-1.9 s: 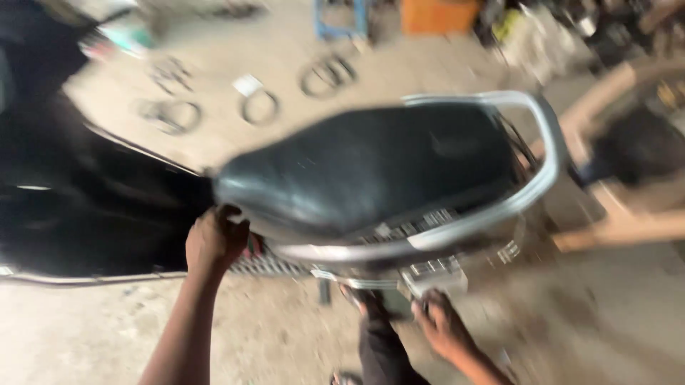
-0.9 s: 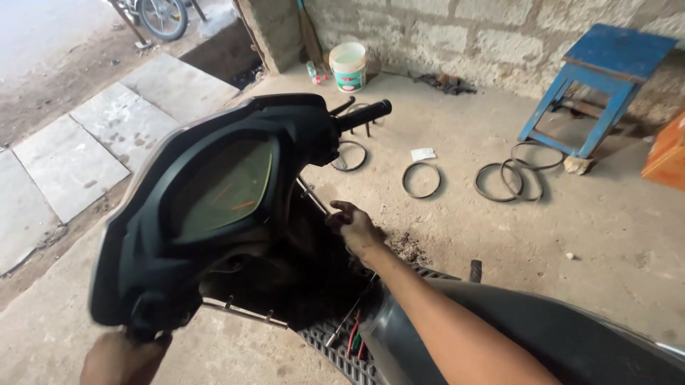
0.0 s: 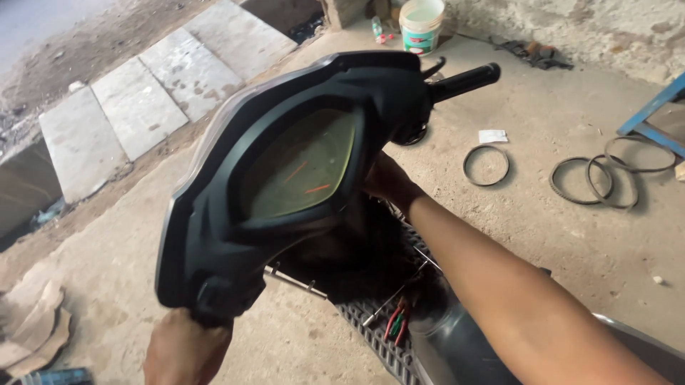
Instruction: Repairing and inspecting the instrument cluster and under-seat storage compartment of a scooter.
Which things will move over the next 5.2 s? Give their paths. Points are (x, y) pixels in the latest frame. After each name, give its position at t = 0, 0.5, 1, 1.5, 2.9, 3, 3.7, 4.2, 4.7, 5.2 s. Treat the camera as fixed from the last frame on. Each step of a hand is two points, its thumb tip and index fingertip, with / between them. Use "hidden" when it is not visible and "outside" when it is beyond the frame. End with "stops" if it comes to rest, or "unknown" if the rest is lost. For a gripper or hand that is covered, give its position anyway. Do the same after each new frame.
scooter handlebar with instrument cluster: (294, 171) (268, 188) (266, 191) (271, 181) (267, 186) (268, 187) (264, 190) (264, 186) (264, 185) (265, 178)
left hand: (223, 321)/(195, 329) (238, 302)/(199, 291) (236, 305)/(199, 295) (238, 293)/(201, 288) (238, 302)/(201, 291) (238, 300)/(200, 292) (235, 295)/(197, 301) (240, 299)/(198, 300) (236, 287)/(197, 308) (201, 273)/(170, 251)
right hand: (346, 172)/(347, 160) (410, 268)/(421, 255) (429, 331)/(451, 278) (428, 351)/(452, 284) (431, 353)/(454, 284) (430, 352)/(454, 284) (436, 344)/(452, 279) (436, 342)/(452, 279) (435, 342)/(452, 283) (435, 335)/(451, 279)

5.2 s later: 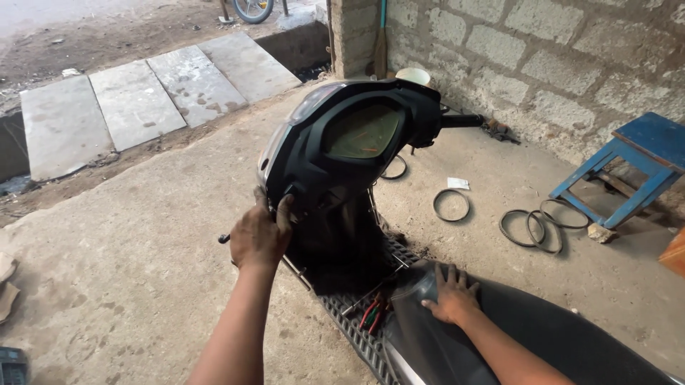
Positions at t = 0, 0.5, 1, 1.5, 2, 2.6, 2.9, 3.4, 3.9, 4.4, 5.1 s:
scooter handlebar with instrument cluster: (348, 141) (347, 142) (352, 143) (353, 143) (351, 146) (348, 143) (344, 141) (337, 140) (328, 136) (316, 134) (365, 144)
left hand: (289, 198)/(255, 188) (287, 197)/(254, 187) (313, 216)/(252, 195) (314, 218)/(258, 206) (312, 220)/(259, 211) (301, 208)/(255, 197) (297, 199)/(254, 183) (284, 212)/(268, 179) (294, 233)/(279, 186) (258, 248)/(277, 201) unknown
right hand: (422, 302)/(438, 262) (423, 304)/(439, 263) (426, 306)/(441, 265) (427, 306)/(441, 266) (424, 310)/(438, 268) (428, 327)/(441, 279) (425, 348)/(443, 313) (349, 247)/(358, 249) (299, 214)/(330, 213) (288, 204)/(335, 212) (313, 233)/(362, 235)

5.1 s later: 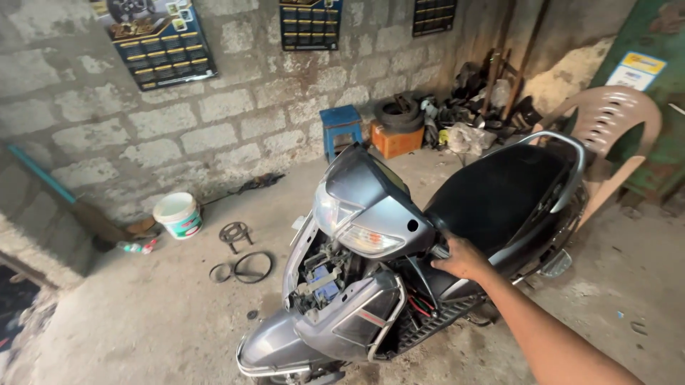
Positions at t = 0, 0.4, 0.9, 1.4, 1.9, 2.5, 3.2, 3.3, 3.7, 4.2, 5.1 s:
scooter handlebar with instrument cluster: (369, 205) (373, 206) (400, 234) (433, 252) (411, 235) (408, 234) (429, 249) (436, 252) (469, 267) (460, 256) (401, 227)
right hand: (434, 263)/(446, 226) (435, 269)/(446, 232) (456, 294)/(465, 285) (505, 313)/(520, 317) (502, 319)/(524, 310) (503, 312)/(518, 306) (571, 327)/(562, 329) (597, 320)/(580, 315) (588, 302)/(580, 310) (570, 290)/(565, 298) (512, 314)/(530, 310)

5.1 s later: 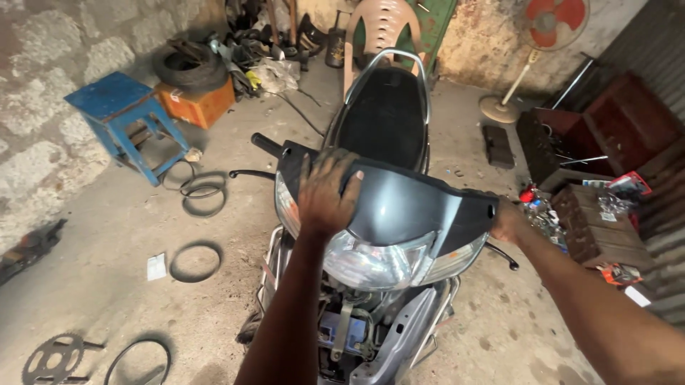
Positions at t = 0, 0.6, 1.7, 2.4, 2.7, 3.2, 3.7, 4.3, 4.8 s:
scooter handlebar with instrument cluster: (380, 214) (381, 219) (388, 215) (384, 216) (385, 213) (385, 214) (378, 215) (362, 223) (354, 223)
left hand: (357, 174)/(352, 153) (335, 246)/(295, 223) (331, 246)/(339, 239) (330, 252)/(336, 236) (329, 250)/(337, 238) (328, 248)/(330, 237) (319, 247)/(315, 241) (311, 252)/(310, 237) (302, 254)/(303, 243)
right hand: (489, 227)/(493, 215) (478, 226)/(466, 194) (480, 217)/(482, 202) (481, 218)/(476, 205) (483, 219)/(480, 208) (480, 220)/(478, 209) (467, 224)/(457, 196) (458, 225)/(450, 196) (470, 233)/(446, 194)

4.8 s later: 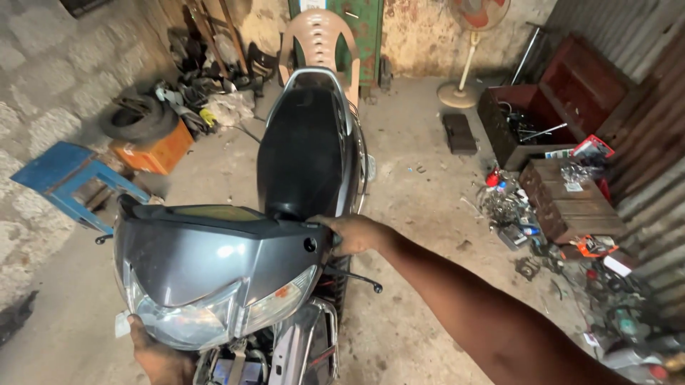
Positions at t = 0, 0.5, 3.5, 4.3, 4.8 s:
scooter handlebar with instrument cluster: (214, 267) (215, 265) (163, 338) (200, 236) (202, 234)
right hand: (334, 258)/(306, 219) (328, 250)/(311, 210) (291, 139)/(272, 134) (286, 142)/(267, 140) (284, 146)/(265, 143)

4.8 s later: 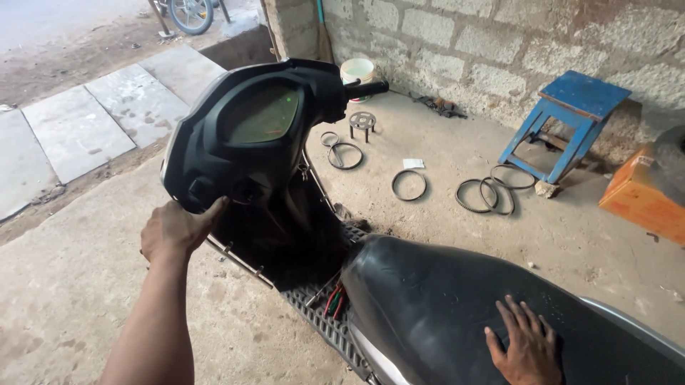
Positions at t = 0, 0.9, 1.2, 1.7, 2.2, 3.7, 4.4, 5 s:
left hand: (229, 203)/(188, 230) (234, 205)/(196, 225) (230, 210)/(194, 236) (232, 212)/(198, 234) (234, 210)/(199, 237) (237, 203)/(206, 220) (231, 205)/(202, 221) (267, 277)/(252, 268)
right hand: (489, 331)/(503, 302) (481, 313)/(497, 292) (395, 278)/(400, 244) (387, 280)/(388, 234) (384, 273)/(392, 233) (386, 272)/(394, 233) (387, 272)/(395, 234) (373, 274)/(392, 235)

